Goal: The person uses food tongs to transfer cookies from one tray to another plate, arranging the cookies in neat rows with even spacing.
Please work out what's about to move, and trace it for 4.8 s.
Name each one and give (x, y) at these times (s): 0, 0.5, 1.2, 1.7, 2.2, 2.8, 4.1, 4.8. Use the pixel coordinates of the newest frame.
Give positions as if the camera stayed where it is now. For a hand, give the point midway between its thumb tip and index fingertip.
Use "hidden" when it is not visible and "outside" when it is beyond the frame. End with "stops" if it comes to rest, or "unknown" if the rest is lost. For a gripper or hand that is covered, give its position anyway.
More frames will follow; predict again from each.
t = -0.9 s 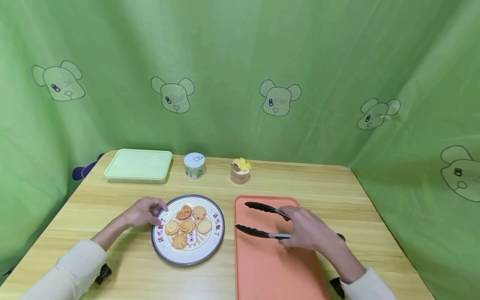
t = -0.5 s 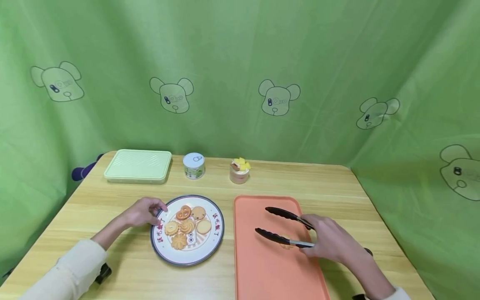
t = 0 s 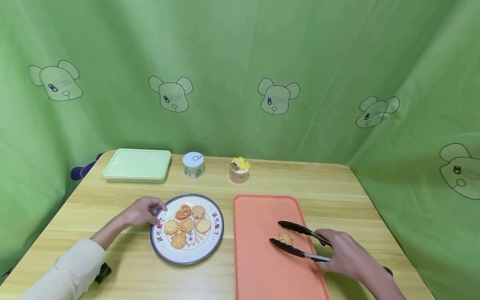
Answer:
black-tipped metal food tongs: (313, 246) (317, 250) (309, 238) (287, 227) (258, 222) (229, 233) (267, 215) hidden
flower-shaped golden cookie: (285, 240) (285, 239) (276, 228) (255, 219) (226, 218) (198, 232) (196, 240) (196, 240)
right hand: (323, 247) (328, 255) (323, 242) (300, 228) (270, 223) (245, 234) (278, 216) unknown

